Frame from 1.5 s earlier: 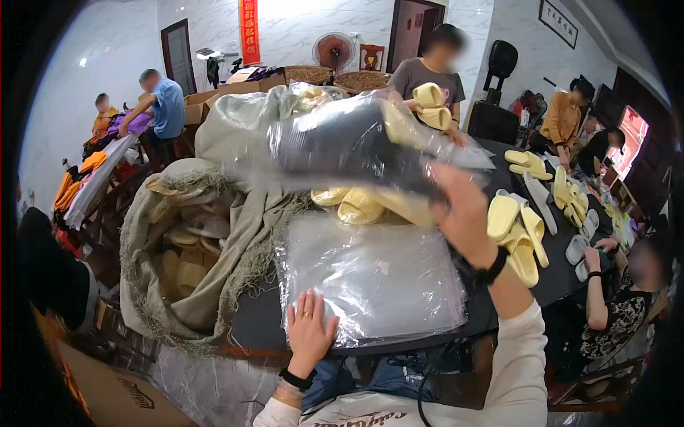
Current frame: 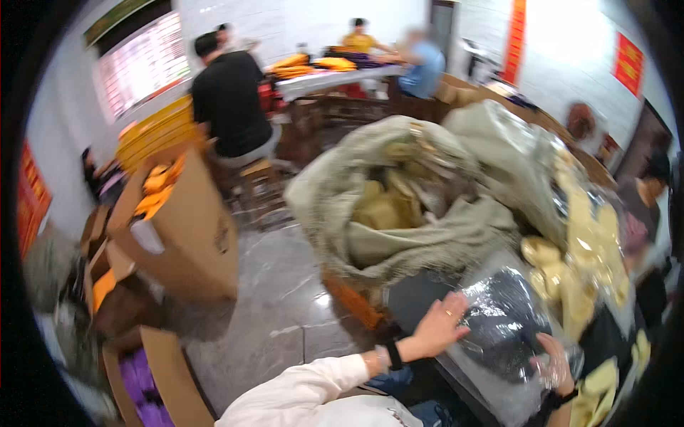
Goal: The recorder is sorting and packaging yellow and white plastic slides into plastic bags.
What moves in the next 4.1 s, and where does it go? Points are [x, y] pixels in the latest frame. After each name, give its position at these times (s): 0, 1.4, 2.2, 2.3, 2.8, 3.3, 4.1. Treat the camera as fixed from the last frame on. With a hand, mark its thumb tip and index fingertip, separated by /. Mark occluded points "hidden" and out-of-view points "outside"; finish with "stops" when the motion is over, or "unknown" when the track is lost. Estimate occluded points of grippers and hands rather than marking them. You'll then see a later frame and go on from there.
pair of black slides: [504, 322] [521, 326] [494, 313] [494, 313] [492, 311] [490, 313] [497, 316]
clear plastic bag: [511, 322] [487, 263] hidden hidden hidden hidden hidden
left hand: [463, 330]/[466, 297] [446, 354]/[457, 332] [472, 354]/[484, 327] [473, 353]/[484, 326] [472, 351]/[481, 328] [462, 354]/[469, 328] [468, 351]/[470, 335]
right hand: [530, 364]/[542, 336] [531, 372]/[544, 372] [500, 330]/[510, 318] [501, 328]/[510, 318] [500, 328]/[508, 320] [497, 329]/[507, 322] [504, 337]/[515, 328]

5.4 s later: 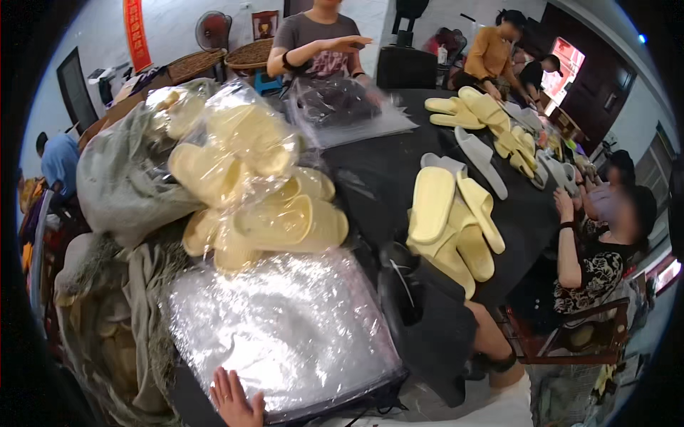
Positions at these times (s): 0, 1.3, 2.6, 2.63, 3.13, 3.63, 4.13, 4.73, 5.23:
pair of black slides: [430, 318] hidden hidden hidden hidden hidden [467, 219] stops
pair of white slides: hidden hidden [90, 302] [86, 305] [163, 361] [257, 332] [253, 326] [253, 329] [242, 338]
clear plastic bag: hidden hidden [94, 296] [91, 298] [177, 325] [263, 312] [258, 321] [261, 323] [260, 345]
left hand: [260, 394]/[233, 374] [198, 425]/[187, 402] [76, 300]/[86, 300] [70, 305]/[80, 304] [154, 383]/[154, 353] [226, 361]/[197, 340] [199, 362]/[201, 358] [200, 366]/[197, 358] [206, 387]/[191, 378]
right hand: [446, 323]/[438, 297] [236, 350]/[227, 344] [235, 340]/[226, 332] [235, 339]/[226, 330] [304, 303]/[273, 296] [357, 311]/[345, 295] [333, 299]/[329, 292] [342, 284]/[333, 280] [322, 327]/[317, 321]

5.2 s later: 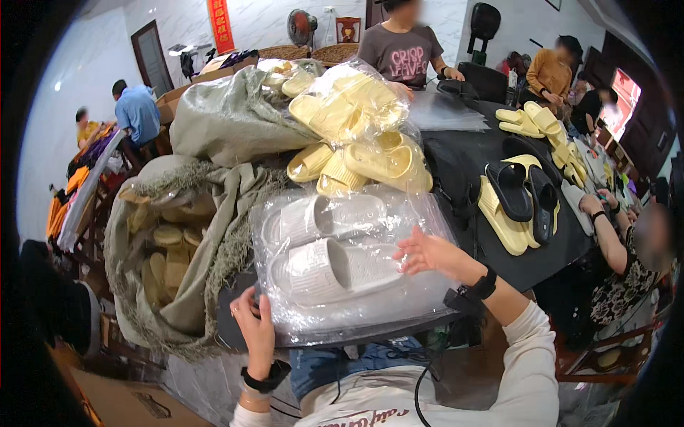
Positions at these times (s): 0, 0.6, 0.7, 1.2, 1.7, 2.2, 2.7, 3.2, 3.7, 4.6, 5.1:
pair of white slides: [329, 246] [330, 235] [329, 238] [327, 243] [327, 250] [318, 251] [328, 252] [464, 215] [332, 277] [340, 274] [377, 221]
clear plastic bag: [344, 254] [325, 236] [324, 238] [322, 239] [327, 243] [315, 241] [334, 242] [331, 225] [388, 205] stops
left hand: [265, 300]/[251, 289] [283, 307]/[271, 295] [278, 307]/[268, 302] [275, 312]/[266, 301] [266, 318]/[264, 310] [265, 333]/[258, 327] [323, 321]/[293, 287] [332, 320]/[299, 288] [322, 322]/[311, 297] [328, 316]/[316, 295] [322, 310]/[306, 288]
right hand: [408, 237]/[398, 245] [446, 221]/[419, 230] [443, 235]/[427, 238] [447, 232]/[427, 234] [361, 268]/[349, 245] [359, 261]/[348, 248] [358, 263]/[344, 249] [486, 231]/[481, 220] [351, 304]/[355, 292] [340, 284]/[343, 279] [389, 240]/[391, 240]

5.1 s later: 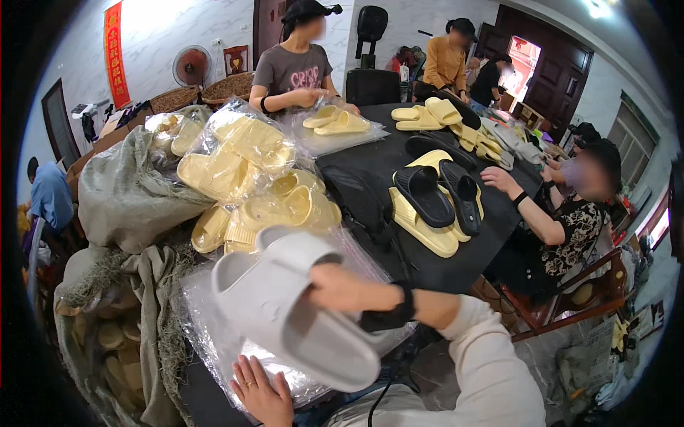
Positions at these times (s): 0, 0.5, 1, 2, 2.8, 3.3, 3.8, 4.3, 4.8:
pair of white slides: [291, 299] [450, 272] [442, 208] [438, 217] stops
pair of yellow slides: [294, 203] [294, 203] [294, 203] [286, 203] [274, 331] [285, 325] [252, 307] [245, 315] [257, 309]
clear plastic bag: [294, 203] [294, 203] [294, 203] [287, 202] [277, 327] [284, 318] [263, 289] [264, 307] [286, 307]
right hand: [313, 295]/[316, 292] [457, 264]/[464, 271] [444, 201]/[449, 208] [307, 176]/[315, 183] [279, 314]/[265, 299] [281, 256]/[293, 244] [262, 141]/[254, 162] [336, 218]/[314, 228] [276, 322]/[261, 306]

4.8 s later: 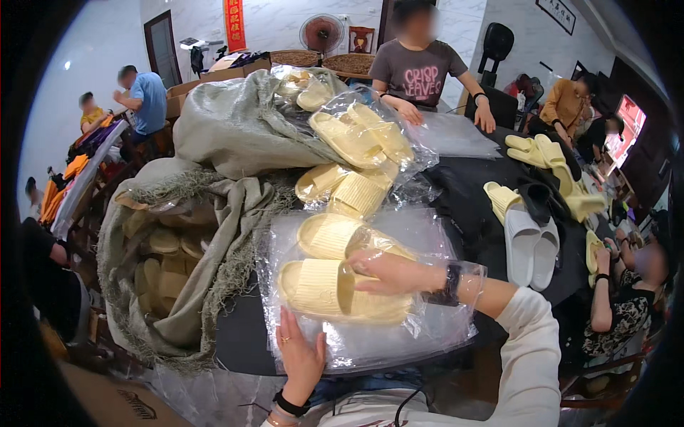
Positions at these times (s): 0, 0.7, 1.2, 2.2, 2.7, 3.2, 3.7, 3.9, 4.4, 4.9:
pair of yellow slides: [344, 269] [344, 290] [349, 291] [355, 283] [388, 284] [545, 213] [345, 312] [376, 284] [424, 219] [540, 197]
clear plastic bag: [369, 278] [360, 292] [366, 292] [366, 292] [375, 289] [369, 284] [363, 279] stops
left hand: [321, 336]/[286, 313] [300, 348]/[278, 332] [277, 346]/[279, 340] [300, 345]/[296, 327] [338, 334]/[307, 303] unknown
right hand: [355, 287]/[346, 269] [357, 286]/[352, 280] [359, 285]/[347, 281] [369, 279]/[361, 274] [400, 281]/[394, 272] [570, 217]/[568, 201] [352, 312]/[354, 305] [384, 282]/[385, 281] [435, 217]/[437, 219] [516, 190]/[525, 181]

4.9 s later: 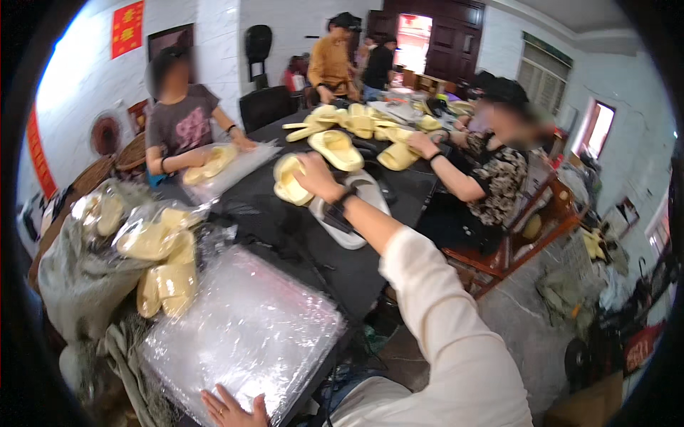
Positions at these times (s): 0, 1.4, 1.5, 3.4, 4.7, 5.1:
pair of yellow slides: [315, 163] [247, 176] stops
pair of yellow slides: [168, 286] [161, 290] [161, 290] [212, 346] [228, 357] [258, 297]
clear plastic bag: [176, 280] [169, 282] [169, 282] [227, 339] [227, 351] [238, 338]
left hand: [259, 398]/[217, 386] [262, 396]/[222, 390] [262, 396]/[222, 390] [237, 409]/[223, 403] [242, 401]/[205, 396] [266, 395]/[217, 391]
right hand: [291, 174]/[297, 159] [180, 295]/[164, 258] [181, 296]/[163, 259] [286, 269]/[281, 281] [244, 343]/[233, 342] [274, 290]/[271, 287]

